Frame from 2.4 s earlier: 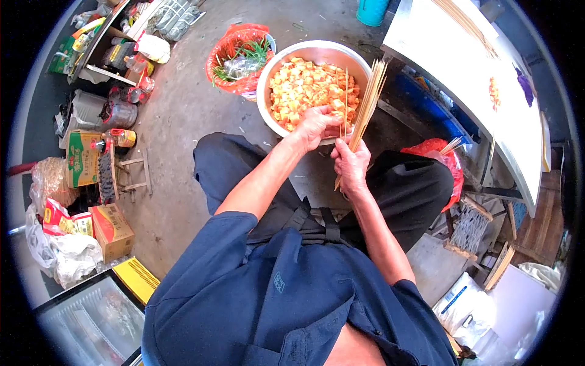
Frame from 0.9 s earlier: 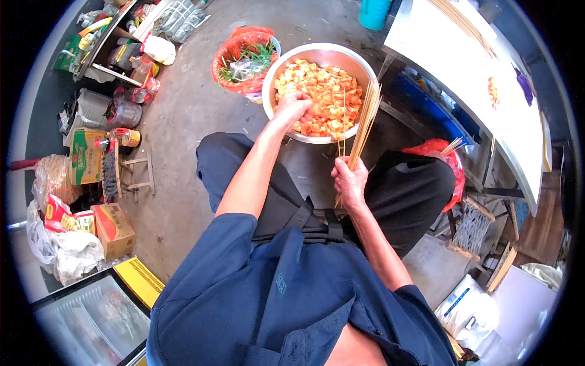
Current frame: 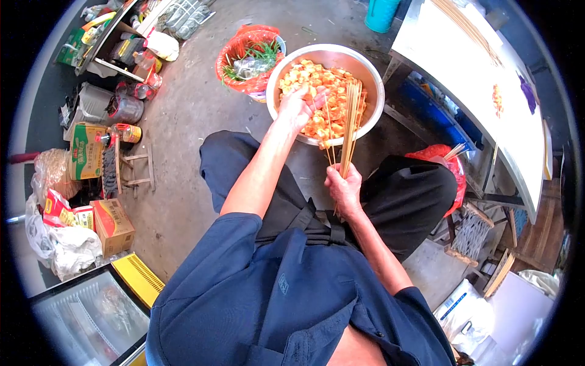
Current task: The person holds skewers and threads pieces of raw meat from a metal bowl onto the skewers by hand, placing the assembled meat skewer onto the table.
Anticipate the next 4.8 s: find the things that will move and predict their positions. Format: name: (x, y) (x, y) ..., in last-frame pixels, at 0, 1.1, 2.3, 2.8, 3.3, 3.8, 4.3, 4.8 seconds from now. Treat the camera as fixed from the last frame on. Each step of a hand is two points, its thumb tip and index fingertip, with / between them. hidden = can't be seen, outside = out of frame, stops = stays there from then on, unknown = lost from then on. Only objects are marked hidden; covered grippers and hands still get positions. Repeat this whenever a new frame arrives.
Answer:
bundle of bamboo skewers: (349, 137) (352, 141) (368, 132) (357, 134) (355, 143) (366, 131) (364, 139) (364, 139)
bamboo skewer with meat: (330, 132) (327, 137) (333, 125) (425, 68) (493, 99) stops
bamboo skewer with meat: hidden hidden hidden hidden hidden (349, 144) (348, 132) (347, 131)
left hand: (307, 86)/(312, 83) (323, 99)/(315, 99) (331, 93)/(326, 87) (458, 51)/(454, 47) (507, 73)/(498, 65) (340, 54)/(339, 52) (315, 131)/(314, 124) (310, 130)/(310, 127)
right hand: (330, 169)/(332, 170) (332, 172)/(334, 174) (344, 159)/(342, 161) (343, 162)/(340, 167) (348, 167)/(342, 169) (350, 163)/(346, 165) stops

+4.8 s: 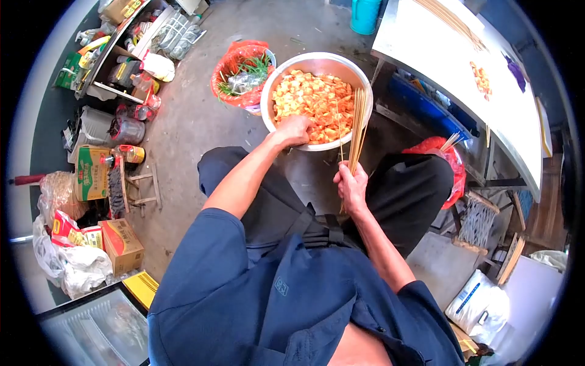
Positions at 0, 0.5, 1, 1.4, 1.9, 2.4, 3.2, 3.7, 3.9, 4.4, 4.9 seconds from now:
bundle of bamboo skewers: (356, 139) (350, 138) (339, 141) (338, 142) (339, 142) (339, 143) (336, 144) (340, 148) (336, 149) (341, 139) (340, 145)
bamboo skewer with meat: (339, 133) (331, 132) (320, 134) (318, 134) (318, 133) (320, 136) (320, 143) (322, 147) (318, 148) (320, 140) (320, 145)
left hand: (304, 137)/(304, 134) (309, 105)/(307, 104) (306, 100)/(308, 97) (305, 97)/(305, 94) (303, 97)/(305, 94) (310, 98)/(305, 97) (313, 108)/(313, 107) (318, 112)/(318, 112) (318, 112)/(318, 111) (309, 105)/(309, 105) (314, 109)/(314, 108)
right hand: (342, 164)/(340, 165) (337, 166)/(335, 166) (329, 170)/(327, 172) (330, 170)/(328, 172) (329, 169)/(326, 172) (329, 171)/(328, 173) (328, 176)/(327, 179) (327, 179)/(326, 182) (321, 181)/(320, 183) (329, 172)/(329, 175) (327, 176)/(327, 178)

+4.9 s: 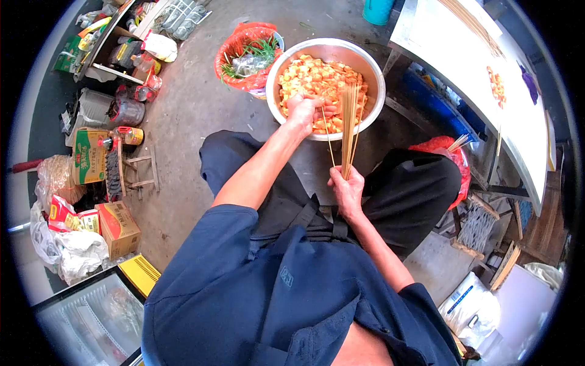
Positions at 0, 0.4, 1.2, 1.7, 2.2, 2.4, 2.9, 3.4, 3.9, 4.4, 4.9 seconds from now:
bundle of bamboo skewers: (348, 137) (354, 141) (371, 125) (367, 129) (360, 128) (363, 128) (364, 130) (364, 132) (357, 131) stops
bamboo skewer with meat: (327, 135) (332, 139) (348, 106) (344, 119) (336, 120) (339, 121) (340, 122) (340, 123) (332, 124) stops
left hand: (323, 97)/(323, 96) (334, 114)/(327, 110) (309, 92)/(307, 88) (318, 106)/(318, 102) (323, 102)/(323, 99) (313, 96)/(314, 93) (325, 104)/(319, 102) (325, 101)/(324, 93) (322, 89)/(320, 85) stops
right hand: (332, 169)/(332, 171) (333, 169)/(332, 171) (348, 142)/(347, 144) (345, 152)/(345, 154) stops

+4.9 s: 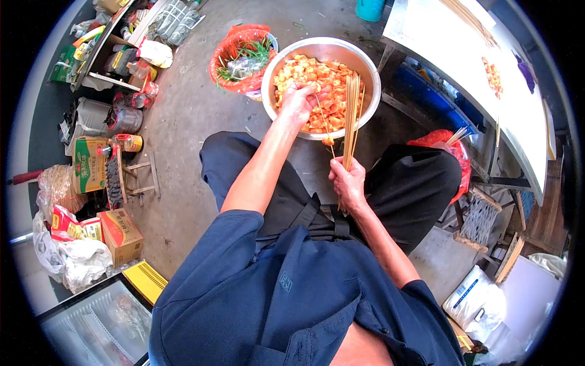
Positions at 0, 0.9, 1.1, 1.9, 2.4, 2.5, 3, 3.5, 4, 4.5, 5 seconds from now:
bundle of bamboo skewers: (350, 129) (358, 129) (360, 126) (370, 127) (366, 127) (365, 126) (353, 129) stops
bamboo skewer with meat: (324, 124) (335, 130) (338, 126) (343, 117) (340, 119) (338, 119) (328, 124) stops
left hand: (314, 86)/(312, 82) (336, 108)/(327, 106) (341, 111)/(331, 109) (331, 106)/(324, 102) (323, 96)/(322, 95) (322, 94)/(322, 92) (320, 88)/(319, 83) (313, 88)/(313, 82) (320, 91)/(316, 89) (318, 91)/(316, 84) (314, 85)/(312, 82)
right hand: (334, 161)/(333, 164) (336, 160)/(336, 163) (336, 155)/(336, 158) (346, 149)/(345, 152) (343, 153)/(343, 155) (342, 153)/(341, 156) (335, 159)/(334, 162) stops

